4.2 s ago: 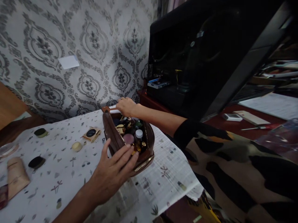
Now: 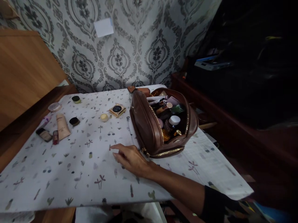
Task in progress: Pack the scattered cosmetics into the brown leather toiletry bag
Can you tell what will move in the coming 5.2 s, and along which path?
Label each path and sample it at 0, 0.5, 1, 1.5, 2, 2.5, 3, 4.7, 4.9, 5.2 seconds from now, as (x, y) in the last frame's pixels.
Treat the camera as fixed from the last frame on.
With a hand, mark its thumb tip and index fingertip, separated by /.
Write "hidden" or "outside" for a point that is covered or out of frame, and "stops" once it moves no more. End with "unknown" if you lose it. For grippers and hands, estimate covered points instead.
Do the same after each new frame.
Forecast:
small cream-colored jar: (104, 117) (104, 117) (104, 117) (104, 117) (106, 125) (108, 130) stops
right hand: (114, 155)/(110, 150) (115, 153)/(110, 147) (112, 143)/(109, 142) (107, 126)/(112, 133) (110, 127)/(113, 123) (106, 130)/(109, 127) (107, 126)/(110, 129) (108, 126)/(112, 125) (108, 127)/(111, 124) (108, 128)/(111, 124)

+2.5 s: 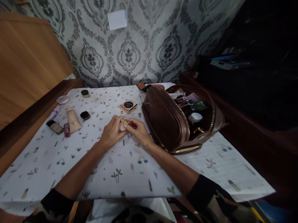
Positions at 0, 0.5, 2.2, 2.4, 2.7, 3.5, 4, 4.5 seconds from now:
left hand: (126, 128)/(124, 118) (127, 129)/(126, 121) (137, 147)/(147, 141) unknown

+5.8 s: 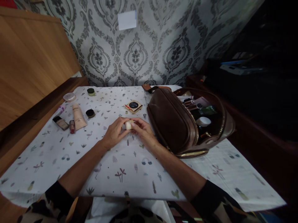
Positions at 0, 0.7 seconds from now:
small cream-colored jar: (129, 125) (137, 116)
left hand: (130, 129)/(130, 120) (137, 125)/(133, 106)
right hand: (130, 122)/(129, 120) (140, 122)/(133, 114)

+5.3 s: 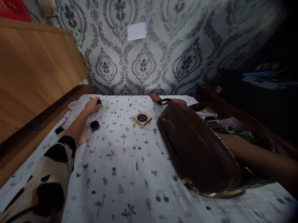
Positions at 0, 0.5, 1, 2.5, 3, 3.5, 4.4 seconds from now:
green jar with dark lid: (98, 103) (105, 111) (108, 119) (134, 162) (130, 159) (131, 164) hidden
left hand: (100, 104)/(99, 99) (109, 113)/(105, 107) (110, 112)/(106, 112) (134, 138)/(136, 133) unknown

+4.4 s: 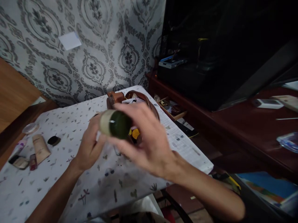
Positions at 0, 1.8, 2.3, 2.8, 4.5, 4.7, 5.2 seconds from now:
left hand: (116, 133)/(115, 120) (116, 141)/(125, 134) (118, 141)/(125, 133) (116, 141)/(126, 134) (64, 139)/(57, 133) (54, 139)/(47, 136) (46, 145)/(38, 145)
right hand: (109, 137)/(109, 110) (124, 121)/(125, 126) unknown

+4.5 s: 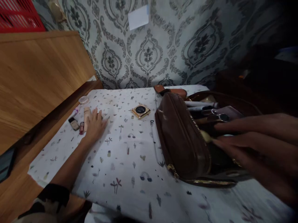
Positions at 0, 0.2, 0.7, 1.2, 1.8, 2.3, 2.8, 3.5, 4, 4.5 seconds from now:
foundation bottle with black cap: (74, 124) (74, 124) (74, 124) (74, 124) (74, 124) (78, 119) (102, 122) (149, 160) (140, 168) (166, 172)
left hand: (106, 119)/(102, 111) (99, 116)/(94, 111) (92, 118)/(86, 116) (86, 116)/(86, 113) unknown
right hand: (224, 147)/(207, 141) (169, 178)/(177, 191) (125, 155)/(125, 159) (128, 151)/(129, 159) (128, 150)/(130, 159) (128, 151)/(131, 160) (127, 152)/(127, 150) (127, 150)/(132, 144) (125, 160)/(128, 150) (140, 141)/(137, 142)

